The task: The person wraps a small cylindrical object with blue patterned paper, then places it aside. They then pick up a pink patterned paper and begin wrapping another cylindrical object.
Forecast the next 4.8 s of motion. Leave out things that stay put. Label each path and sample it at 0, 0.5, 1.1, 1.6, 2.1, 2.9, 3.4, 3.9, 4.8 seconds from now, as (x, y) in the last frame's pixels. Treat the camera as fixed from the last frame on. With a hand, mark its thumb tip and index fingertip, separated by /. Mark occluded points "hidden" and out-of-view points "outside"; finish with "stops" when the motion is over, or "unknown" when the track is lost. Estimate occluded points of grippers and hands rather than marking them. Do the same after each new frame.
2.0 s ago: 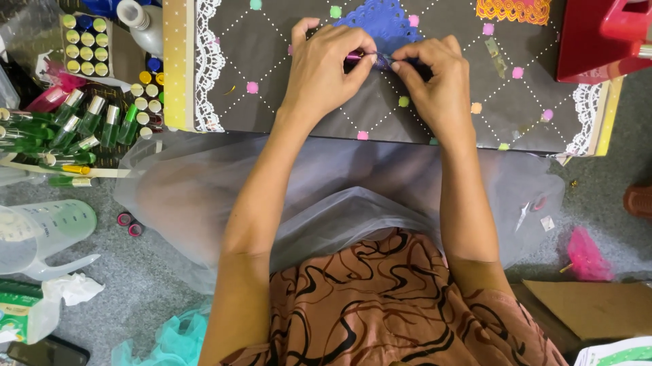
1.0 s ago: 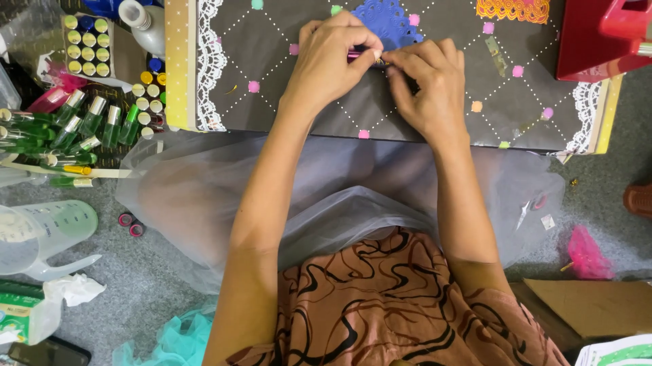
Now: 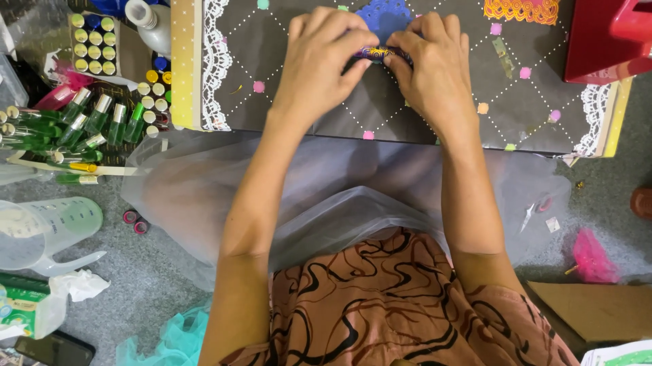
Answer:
blue patterned paper: (385, 28) (387, 23) (392, 20) (391, 14) (390, 12) (399, 21) (391, 15) (385, 14) (401, 13)
left hand: (367, 63)/(375, 41) (369, 43)/(377, 44) (379, 37)/(375, 40) (373, 23)/(383, 17) (371, 28)/(380, 16) (378, 25)/(379, 25) (378, 20)/(379, 16) outside (348, 11)/(370, 13)
right hand: (388, 57)/(391, 44) (390, 51)/(390, 35) (392, 51)/(393, 35) (388, 45)/(392, 28) (390, 34)/(393, 21) outside/(422, 17) (402, 29)/(404, 23) (405, 25)/(407, 21) outside

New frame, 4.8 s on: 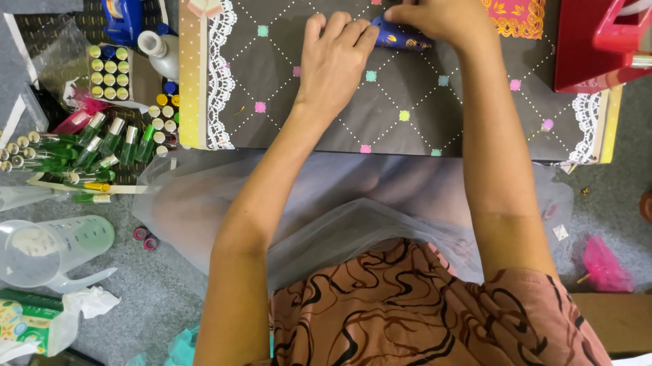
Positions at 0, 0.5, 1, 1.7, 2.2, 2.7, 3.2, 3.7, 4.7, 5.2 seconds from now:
blue patterned paper: (392, 36) (393, 37) (389, 45) (381, 45) (392, 51) (381, 52) (396, 45) stops
left hand: (343, 36)/(362, 38) (353, 29)/(366, 25) (349, 44)/(364, 40) (355, 40)/(378, 26) (369, 44)/(376, 39) (376, 59)/(380, 38) (374, 53)/(381, 39) stops
right hand: (392, 13)/(422, 22) (399, 22)/(388, 17) (393, 33)/(383, 17) (396, 44)/(392, 51) (379, 54)/(390, 40) (382, 47)/(388, 40) (390, 45)/(400, 32) outside (614, 76)/(619, 76) (606, 88)/(603, 95)

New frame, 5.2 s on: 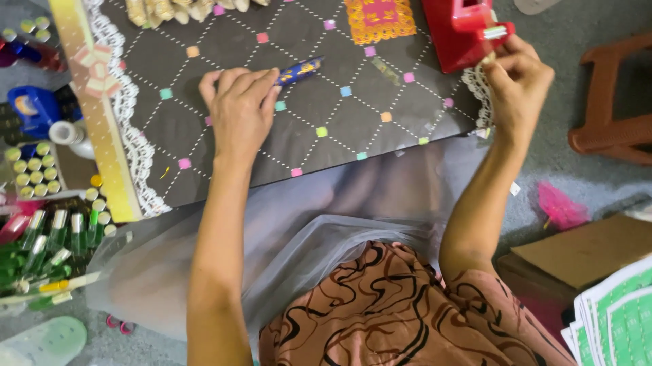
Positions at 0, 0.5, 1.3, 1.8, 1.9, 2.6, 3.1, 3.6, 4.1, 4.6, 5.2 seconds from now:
blue patterned paper: (295, 73) (297, 75) (286, 80) (287, 80) (287, 81) (297, 75) (296, 74) (291, 79) (292, 87) (296, 93) (294, 92)
left hand: (275, 84)/(278, 74) (278, 88)/(279, 79) (275, 87)/(278, 78) (276, 87)/(277, 80) (277, 88)/(277, 78) (274, 85)/(280, 74) (272, 85)/(276, 77) (273, 89)/(277, 79) (280, 91)/(284, 79) (285, 94)/(286, 85) (280, 89)/(282, 93)
right hand: (486, 60)/(485, 66) (333, 100)/(333, 100) (292, 90)/(286, 82) (290, 90)/(282, 82) (291, 91)/(283, 82) (290, 85)/(293, 57) (292, 83)/(296, 55) (299, 81)/(298, 67) (300, 99)/(289, 73) (289, 102)/(290, 81) (291, 97)/(293, 87)

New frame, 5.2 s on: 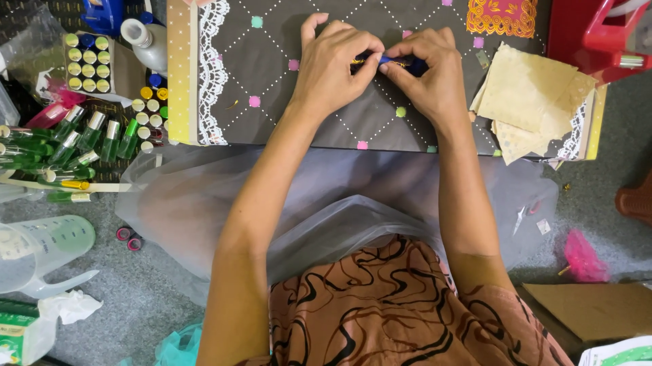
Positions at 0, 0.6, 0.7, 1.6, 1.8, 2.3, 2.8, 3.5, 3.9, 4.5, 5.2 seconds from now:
blue patterned paper: (387, 61) (387, 62) (387, 61) (386, 63) (386, 63) (387, 63) (384, 63) (378, 61) (373, 58) (383, 59) outside
left hand: (375, 53)/(376, 58) (377, 53)/(378, 59) (376, 53)/(376, 59) (375, 50)/(377, 56) (375, 50)/(377, 57) (377, 50)/(377, 57) (377, 49)/(377, 55) (375, 69)/(380, 48) (376, 64)/(377, 51) (373, 68)/(382, 51) (340, 28)/outside
right hand: (381, 65)/(388, 55) (382, 63)/(388, 55) (382, 63)/(387, 55) (387, 54)/(392, 49) (387, 54)/(390, 52) (389, 51)/(391, 55) (387, 52)/(388, 55) (392, 50)/(393, 55) (387, 54)/(388, 60) (406, 51)/(399, 41) outside

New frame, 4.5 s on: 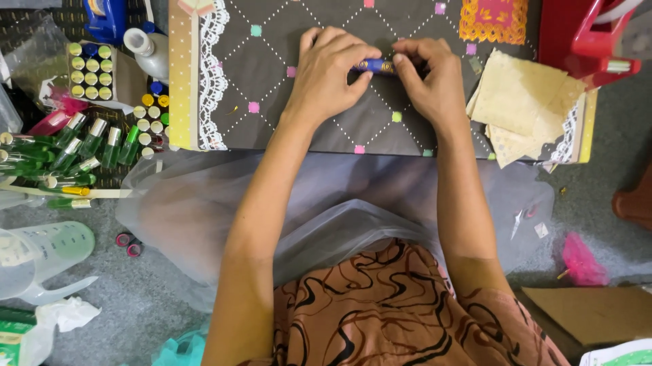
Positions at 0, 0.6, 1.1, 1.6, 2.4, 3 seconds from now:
blue patterned paper: (379, 66) outside hidden hidden hidden hidden
pink and orange patterned paper: (493, 18) (493, 18) (493, 18) (493, 18) (436, 65) (431, 65)
stack of beige papers: (524, 104) (524, 104) (524, 104) (524, 104) (524, 104) (497, 104)
left hand: (369, 75)/(378, 59) (336, 37)/outside (334, 31)/outside (345, 35)/outside (362, 77)/(381, 71) (357, 76)/(377, 71)
right hand: (400, 58)/(394, 49) outside unknown

